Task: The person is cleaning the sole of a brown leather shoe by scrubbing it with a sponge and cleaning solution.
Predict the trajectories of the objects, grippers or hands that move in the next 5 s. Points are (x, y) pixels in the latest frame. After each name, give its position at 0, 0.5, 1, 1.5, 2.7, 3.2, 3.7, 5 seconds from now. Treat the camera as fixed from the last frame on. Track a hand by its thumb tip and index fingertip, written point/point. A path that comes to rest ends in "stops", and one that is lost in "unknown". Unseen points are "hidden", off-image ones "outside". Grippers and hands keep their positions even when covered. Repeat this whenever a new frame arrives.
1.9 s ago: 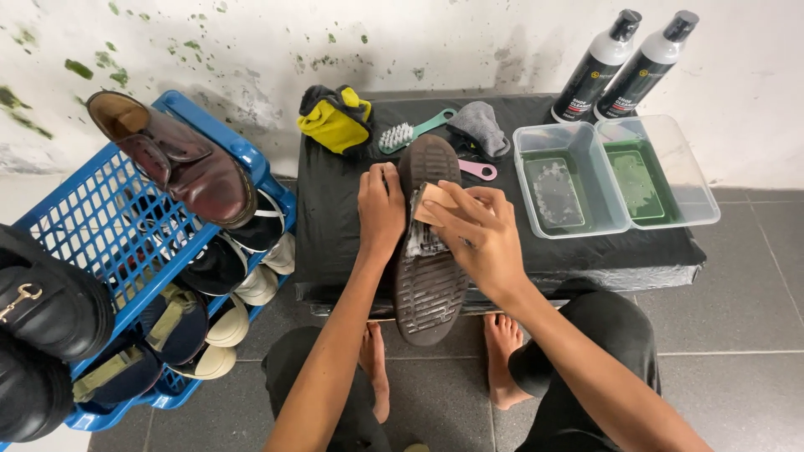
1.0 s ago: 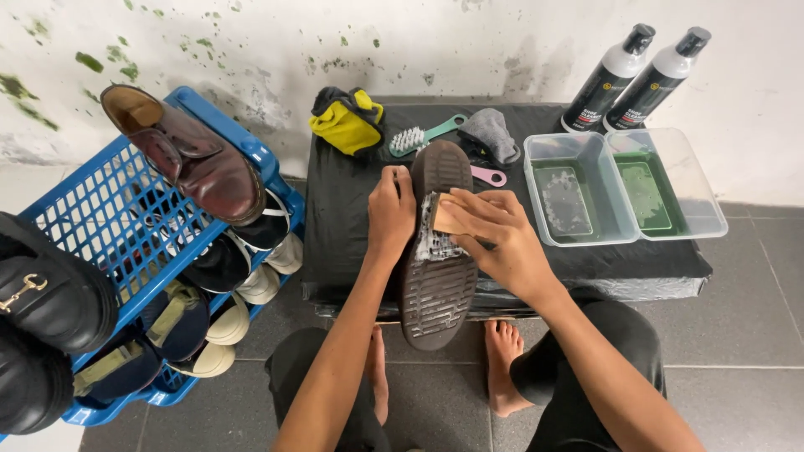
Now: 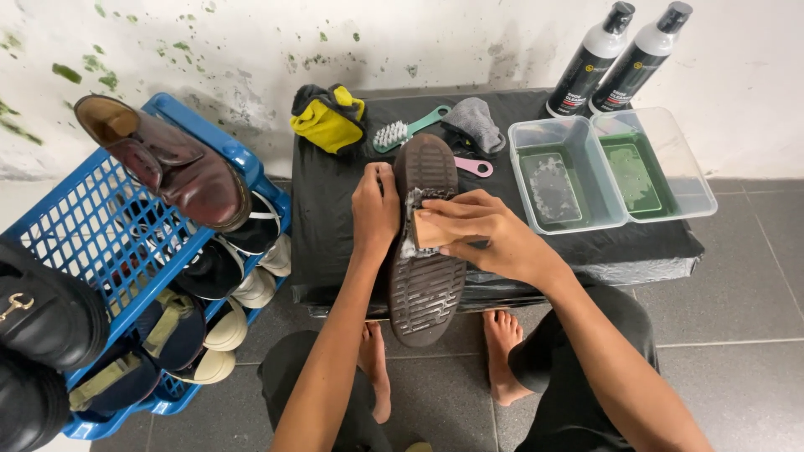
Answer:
wooden block scrub brush: (435, 229) (440, 221) (441, 216) (439, 218) (431, 233) (450, 207) (428, 229) (423, 239)
left hand: (382, 167)/(389, 173) (382, 167)/(390, 171) (382, 167)/(390, 172) (383, 168)/(390, 173) (379, 168)/(386, 172) (386, 163)/(393, 157) stops
right hand: (441, 247)/(422, 214) (448, 242)/(425, 210) (451, 239)/(427, 207) (447, 239)/(426, 206) (429, 252)/(418, 233) (450, 223)/(444, 197) (415, 243)/(420, 237) (419, 257)/(407, 250)

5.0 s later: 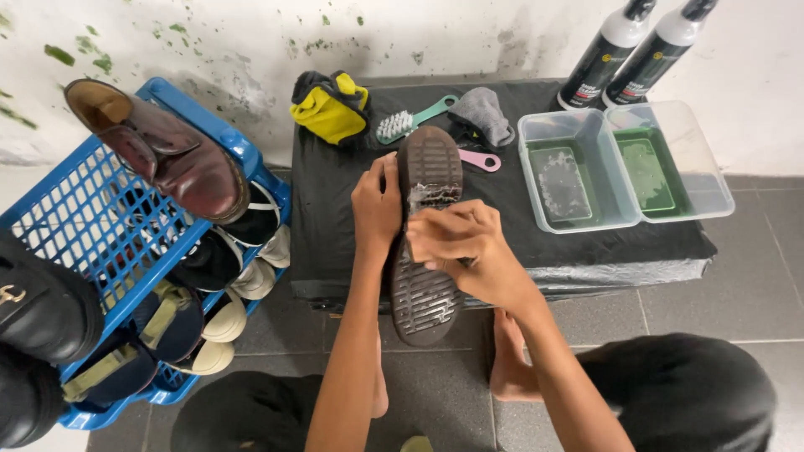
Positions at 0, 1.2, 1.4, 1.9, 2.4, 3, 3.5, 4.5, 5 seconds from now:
wooden block scrub brush: (428, 237) (419, 217) (417, 243) (419, 217) (427, 207) (426, 231) (425, 213) (417, 225) (420, 232)
left hand: (389, 155)/(396, 153) (395, 158)/(401, 169) stops
right hand: (424, 255)/(412, 249) (398, 236)/(403, 228) (392, 268)/(394, 249) (395, 237)/(402, 191) (401, 219)/(413, 179) (398, 250)/(407, 211) (400, 217)/(407, 186) (391, 249)/(394, 206) (393, 235)/(406, 190)

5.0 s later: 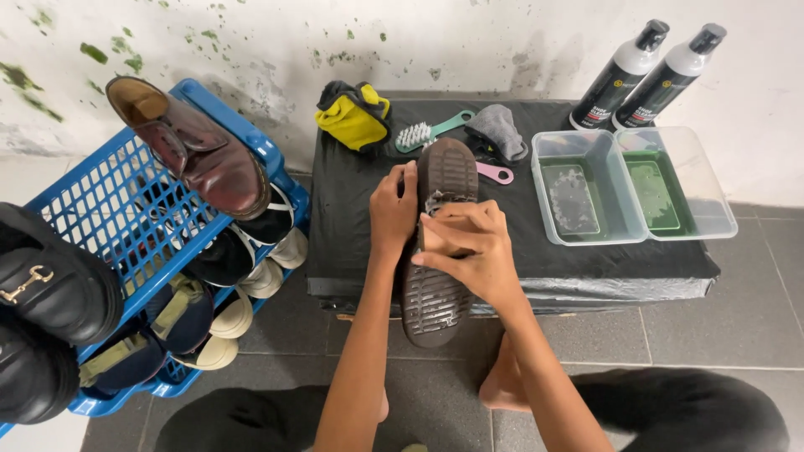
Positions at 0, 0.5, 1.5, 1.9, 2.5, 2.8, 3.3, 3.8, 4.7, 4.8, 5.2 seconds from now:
wooden block scrub brush: (440, 237) (439, 239) (441, 228) (448, 228) (452, 217) (453, 217) (453, 231) (455, 217) (455, 220) (447, 239) (446, 248)
right hand: (412, 240)/(428, 197) (416, 254)/(428, 215) (408, 246)/(419, 208) (448, 249)/(441, 216) (460, 238)/(443, 210) (464, 237)/(445, 207) (465, 249)/(447, 219) (466, 236)/(450, 210) (467, 244)/(447, 226) (459, 258)/(441, 241) (459, 262)/(442, 254)

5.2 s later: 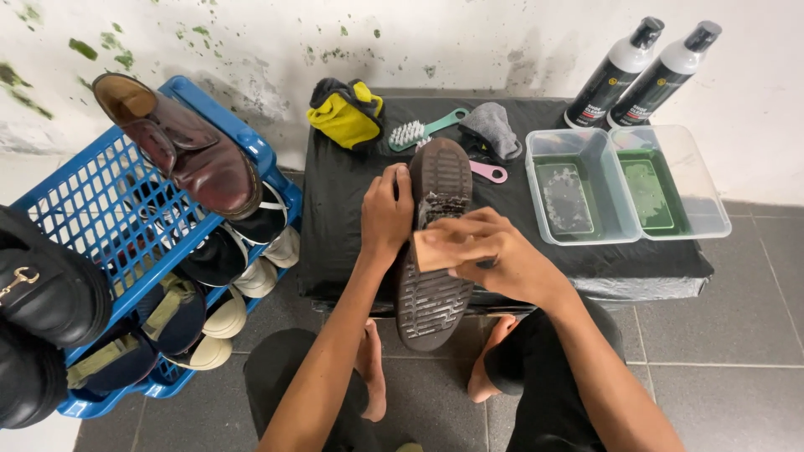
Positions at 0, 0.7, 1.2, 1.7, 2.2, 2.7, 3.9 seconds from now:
wooden block scrub brush: (435, 250) (449, 219) (444, 245) (448, 224) (455, 224) (449, 240) (453, 219)
right hand: (448, 264)/(431, 255) (460, 241)/(446, 226) (457, 263)/(441, 251) (462, 245)/(443, 231) (468, 243)/(450, 228) (460, 256)/(445, 239) (459, 237)/(447, 214)

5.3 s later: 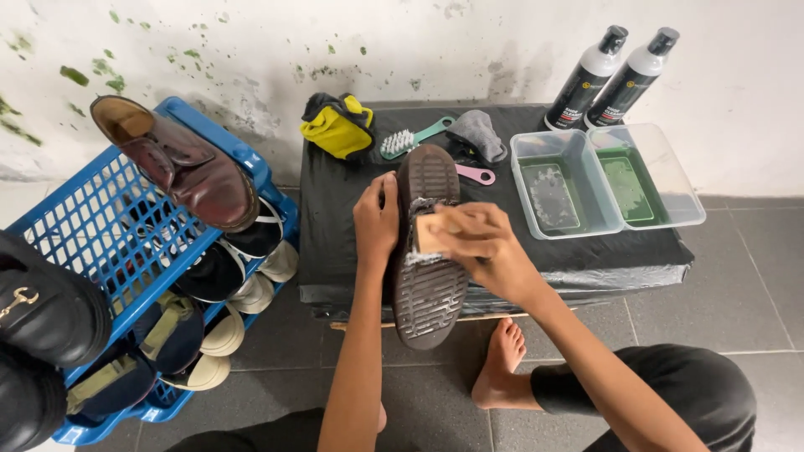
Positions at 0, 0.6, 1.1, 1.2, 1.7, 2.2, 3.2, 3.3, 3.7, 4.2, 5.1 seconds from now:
wooden block scrub brush: (436, 234) (443, 219) (433, 228) (433, 227) (432, 228) (434, 223) (430, 225) (433, 216) (429, 235) (429, 221) (436, 218)
right hand: (441, 250)/(431, 234) (450, 239)/(436, 220) (453, 239)/(426, 224) (452, 240)/(424, 221) (455, 246)/(428, 224) (455, 241)/(430, 214) (451, 240)/(430, 222) (451, 232)/(434, 212) (450, 246)/(428, 234) (447, 239)/(423, 220) (452, 236)/(430, 214)

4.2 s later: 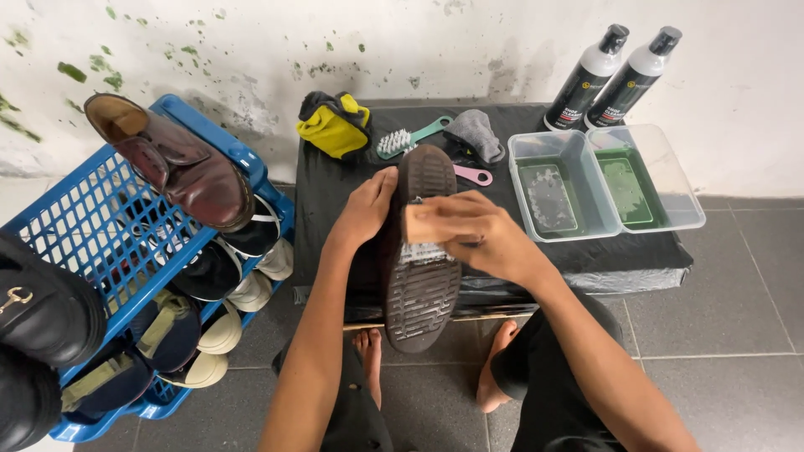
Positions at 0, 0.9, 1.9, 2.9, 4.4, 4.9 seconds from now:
wooden block scrub brush: (426, 223) (433, 221) (438, 209) (438, 205) (431, 221) (431, 217)
left hand: (398, 168)/(398, 168) (396, 170)/(395, 167) (397, 165)/(400, 166) (377, 167)/(389, 170) (386, 172)/(389, 174) (389, 177)/(390, 174)
right hand: (444, 242)/(419, 223) (448, 239)/(426, 216) (446, 227)/(433, 207) (448, 225)/(436, 199) (438, 245)/(424, 217) (441, 242)/(428, 211)

